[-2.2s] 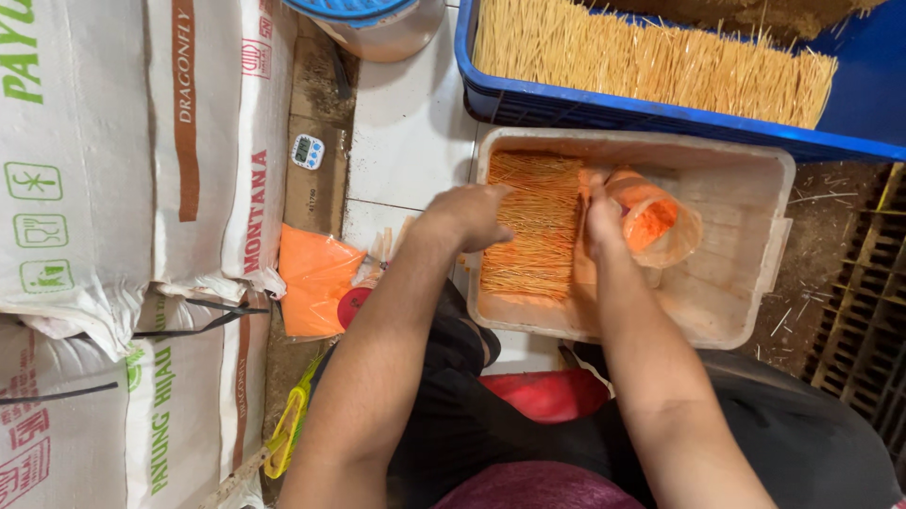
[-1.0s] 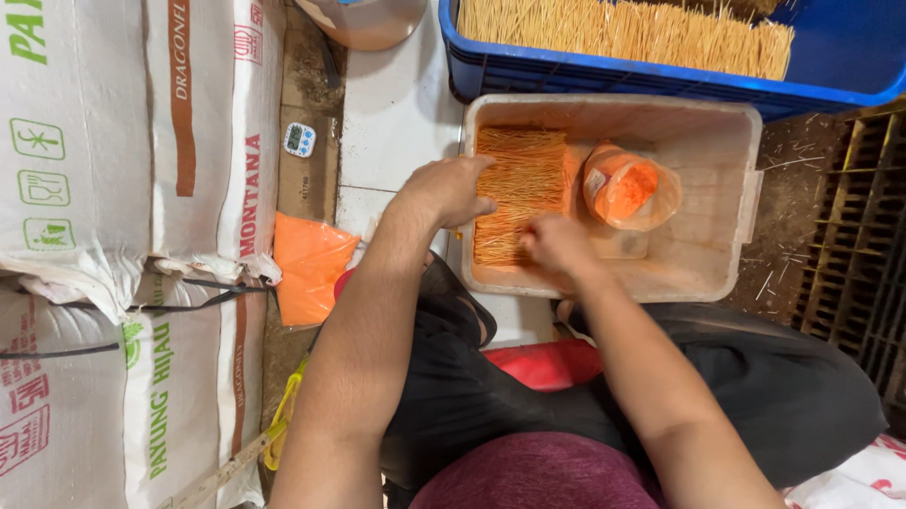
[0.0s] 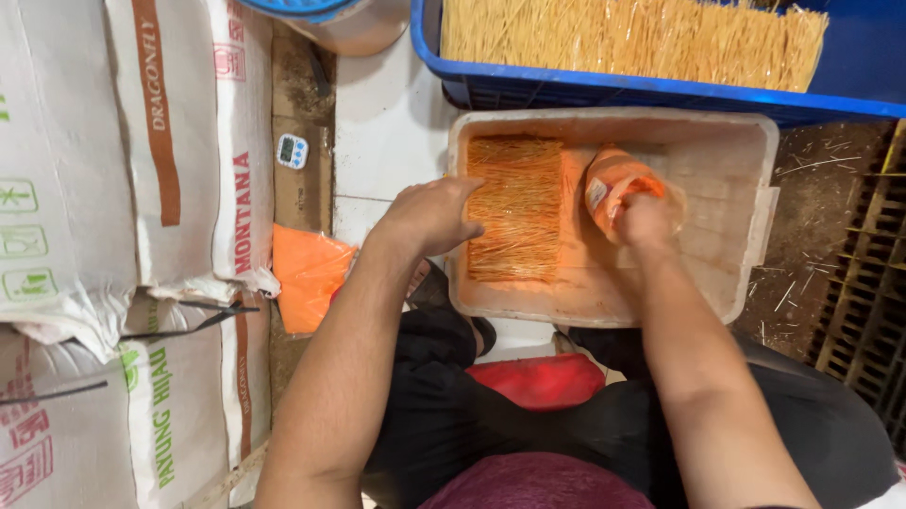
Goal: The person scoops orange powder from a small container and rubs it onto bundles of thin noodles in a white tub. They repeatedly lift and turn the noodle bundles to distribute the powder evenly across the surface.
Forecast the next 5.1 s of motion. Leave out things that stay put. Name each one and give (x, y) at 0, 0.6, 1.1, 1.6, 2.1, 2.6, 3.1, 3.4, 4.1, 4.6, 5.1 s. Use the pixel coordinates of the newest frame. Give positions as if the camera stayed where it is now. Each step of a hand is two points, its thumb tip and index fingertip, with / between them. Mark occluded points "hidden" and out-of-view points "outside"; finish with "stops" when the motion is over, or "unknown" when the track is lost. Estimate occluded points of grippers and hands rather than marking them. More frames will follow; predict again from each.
left hand: (479, 233)/(479, 179) (482, 240)/(482, 185) (482, 242)/(481, 193) (483, 243)/(481, 192) (483, 245)/(482, 196) (487, 247)/(487, 199) (487, 249)/(489, 196) (488, 248)/(488, 196) (487, 248)/(485, 194) stops
right hand: (621, 209)/(628, 199) (556, 230)/(554, 229) (547, 235)/(553, 236) (543, 242)/(541, 242) (538, 251)/(540, 248) (536, 245)/(538, 242) (532, 242)/(540, 246) (526, 254)/(529, 246) (514, 243)/(516, 239) (502, 251)/(501, 244) (504, 223)/(500, 223)

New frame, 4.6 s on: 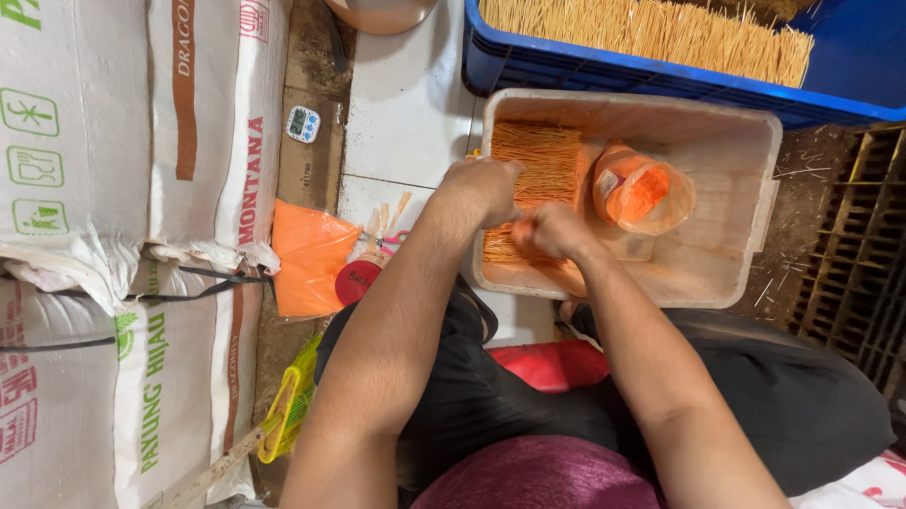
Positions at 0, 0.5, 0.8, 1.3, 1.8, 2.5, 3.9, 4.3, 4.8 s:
right hand: (519, 236)/(518, 229) (525, 207)/(520, 208) (636, 199)/(644, 188) (632, 207)/(642, 197) (595, 156)/(596, 149) (570, 157)/(567, 156) (532, 148)/(527, 140) (554, 155)/(555, 152) (582, 142)/(584, 144)

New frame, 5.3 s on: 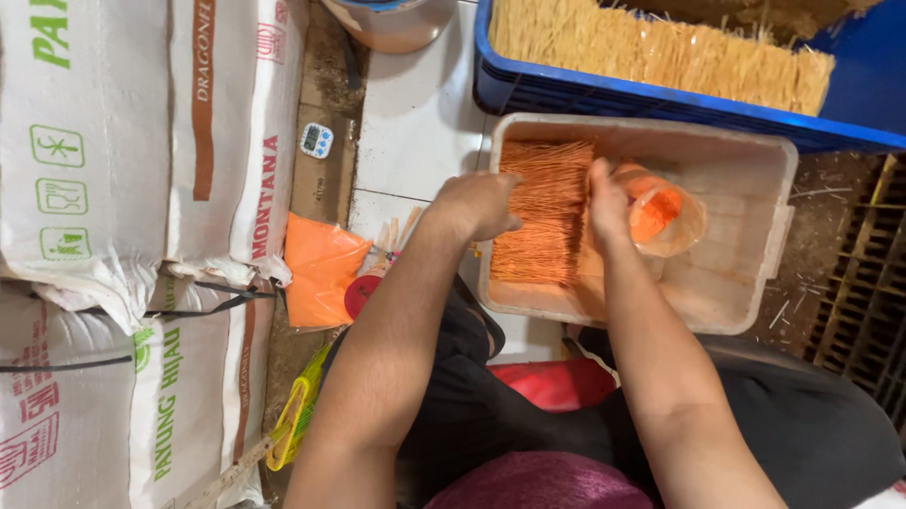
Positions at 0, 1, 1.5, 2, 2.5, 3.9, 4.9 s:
left hand: (519, 226)/(517, 177) (519, 234)/(518, 182) (519, 236)/(519, 184) (519, 239)/(521, 193) (518, 240)/(518, 197) stops
right hand: (600, 162)/(595, 170) (582, 223)/(582, 234) (547, 249)/(554, 236) (531, 266)/(536, 232) (528, 276)/(537, 236) (538, 253)/(534, 231) (536, 273)/(531, 243)

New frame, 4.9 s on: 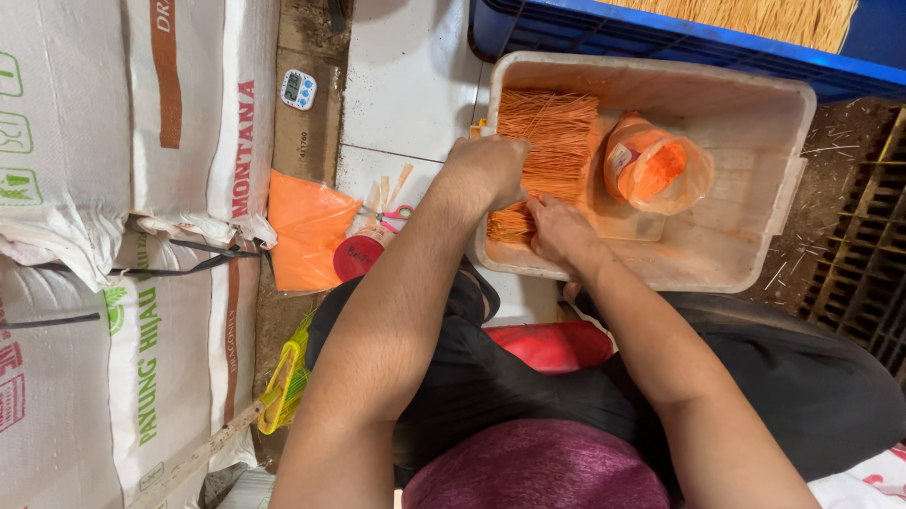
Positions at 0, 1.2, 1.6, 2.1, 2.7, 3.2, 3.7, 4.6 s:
left hand: (520, 196)/(518, 157) (519, 198)/(521, 152) (517, 198)/(519, 156) (519, 200)/(521, 151) (518, 197)/(522, 144) (519, 197)/(520, 148) (520, 193)/(519, 152) (523, 189)/(527, 141)
right hand: (537, 236)/(532, 204) (551, 235)/(536, 214) (549, 253)/(535, 204) (544, 230)/(536, 200) (550, 192)/(545, 176) (541, 197)/(540, 182) (595, 172)/(593, 176) (583, 200)/(570, 224)

